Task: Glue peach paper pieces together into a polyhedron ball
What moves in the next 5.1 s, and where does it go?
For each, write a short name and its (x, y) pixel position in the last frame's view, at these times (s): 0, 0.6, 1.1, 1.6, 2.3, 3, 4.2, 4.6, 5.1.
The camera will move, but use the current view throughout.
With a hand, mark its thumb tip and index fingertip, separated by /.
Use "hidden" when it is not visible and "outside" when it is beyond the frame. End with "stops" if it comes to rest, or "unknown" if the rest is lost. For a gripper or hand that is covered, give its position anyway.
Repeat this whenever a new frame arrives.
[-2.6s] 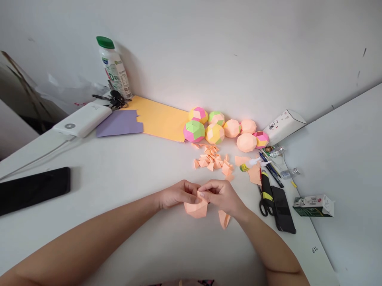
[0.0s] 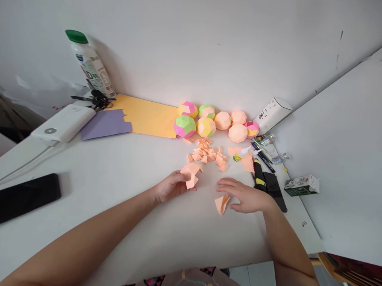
folded peach paper scrap: (222, 204) (221, 184) (204, 179) (199, 181) (207, 183) (198, 184) (203, 187) (209, 182) (197, 185)
left hand: (193, 178)/(201, 174) (194, 179)/(198, 175) (192, 177)/(191, 178) (191, 176)/(194, 173) (190, 176)/(191, 175) (190, 175)/(193, 174) (191, 176)/(194, 173) (192, 176)/(192, 177) (191, 176)/(196, 172)
right hand: (230, 205)/(217, 193) (222, 189)/(229, 191) (207, 183)/(201, 183) (202, 185)/(194, 186) (208, 183)/(202, 184) (200, 185)/(195, 186) (205, 184)/(196, 181) (211, 183)/(202, 178) (203, 188)/(193, 185)

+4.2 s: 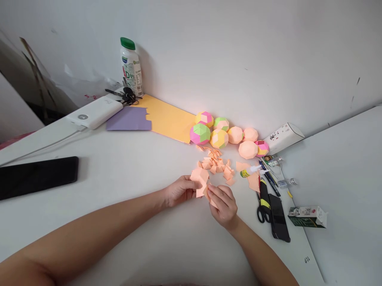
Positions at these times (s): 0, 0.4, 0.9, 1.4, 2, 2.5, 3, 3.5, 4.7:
folded peach paper scrap: (211, 199) (218, 194) (204, 195) (221, 189) (209, 203) stops
small peach paper piece: hidden hidden hidden hidden (230, 179) (232, 182) (219, 189) (214, 192) (211, 194)
left hand: (203, 186)/(205, 183) (204, 186)/(203, 187) (202, 186)/(207, 182) (201, 187)/(198, 192) (200, 187)/(198, 192) (201, 184)/(201, 190) (204, 186)/(205, 190) (203, 187)/(207, 188) (205, 188)/(210, 191)
right hand: (214, 196)/(207, 191) (221, 196)/(215, 189) (211, 200)/(204, 195) (223, 194)/(219, 192) (220, 197)/(219, 191) (231, 183)/(230, 185) (219, 189)/(218, 196) (217, 188)/(218, 201) (214, 190)/(213, 202)

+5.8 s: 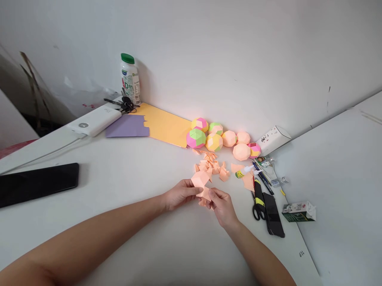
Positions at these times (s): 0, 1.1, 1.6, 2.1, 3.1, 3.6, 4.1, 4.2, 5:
folded peach paper scrap: (205, 204) (205, 204) (206, 203) (207, 202) (215, 193) (205, 195) (206, 199) stops
left hand: (204, 189)/(208, 193) (205, 193)/(208, 198) (203, 194)/(210, 193) (200, 186)/(204, 184) (200, 191)/(206, 187) stops
right hand: (210, 189)/(205, 199) (207, 194)/(205, 203) (207, 194)/(205, 202) (216, 195)/(215, 195) (222, 198)/(225, 206) (210, 201)/(203, 206) (211, 202)/(209, 210) (211, 202)/(209, 210) (214, 204)/(211, 212)

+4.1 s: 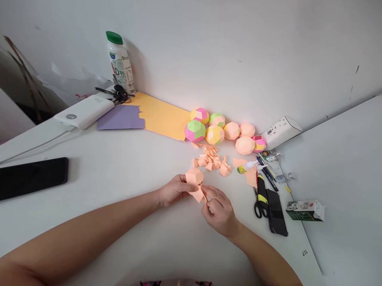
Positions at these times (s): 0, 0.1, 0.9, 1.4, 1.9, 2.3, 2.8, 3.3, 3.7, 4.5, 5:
folded peach paper scrap: (204, 195) (204, 196) (205, 198) (212, 194) (211, 194) (204, 191) (215, 197) (212, 216) stops
glue bottle with yellow label: (246, 167) (246, 167) (246, 167) (246, 167) (246, 167) (246, 167) (246, 167) (246, 167) (249, 167) (217, 200) (215, 200)
right hand: (208, 201)/(206, 210) (209, 201)/(206, 210) (213, 203)/(208, 212) (219, 199)/(221, 208) (217, 199)/(222, 207) (208, 200)/(206, 214) (220, 197)/(227, 197) (247, 173)/(248, 180) (240, 170)/(249, 164) (222, 206)/(215, 190) (217, 206)/(212, 191)

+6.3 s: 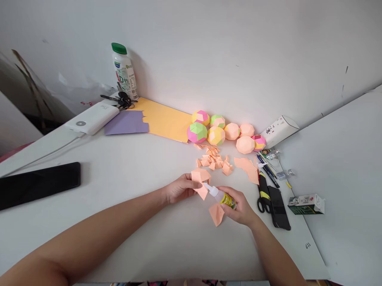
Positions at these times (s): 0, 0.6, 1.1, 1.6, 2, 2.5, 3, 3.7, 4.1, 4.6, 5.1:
glue bottle with yellow label: (222, 197) (223, 196) (224, 196) (224, 195) (224, 195) (231, 188) (222, 196) stops
right hand: (222, 204)/(217, 189) (222, 203)/(217, 189) (224, 203)/(219, 188) (224, 202)/(221, 187) (225, 200)/(220, 187) (230, 193)/(232, 179) (221, 201)/(219, 186) (222, 200)/(218, 187) stops

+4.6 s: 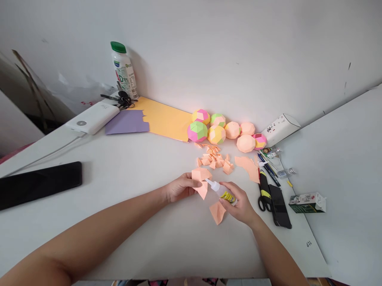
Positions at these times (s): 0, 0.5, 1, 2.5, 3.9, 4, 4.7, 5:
partly built peach paper ball: (201, 176) (201, 177) (200, 176) (196, 167) (199, 170) (200, 172) (201, 173) (202, 175)
folded peach paper scrap: (218, 212) (218, 212) (218, 212) (221, 210) (256, 186) stops
small peach paper piece: (202, 191) (202, 192) (202, 191) (199, 178) (201, 183) (202, 185) (203, 188) (203, 191)
glue bottle with yellow label: (223, 191) (223, 192) (221, 190) (250, 171) stops
small peach paper piece: hidden hidden hidden hidden (217, 180) (213, 181) (209, 185) (208, 187)
left hand: (202, 185)/(208, 181) (203, 184)/(209, 179) (202, 184)/(207, 179) (200, 172)/(203, 169) (201, 178)/(204, 176) (202, 179)/(208, 177) (204, 183)/(210, 183) (204, 186)/(212, 186)
right hand: (222, 198)/(220, 184) (222, 197)/(220, 184) (224, 193)/(222, 182) (228, 201)/(226, 195) (218, 179)/(217, 181) (216, 182)/(215, 182) (212, 182)/(210, 186) (211, 184)/(210, 188)

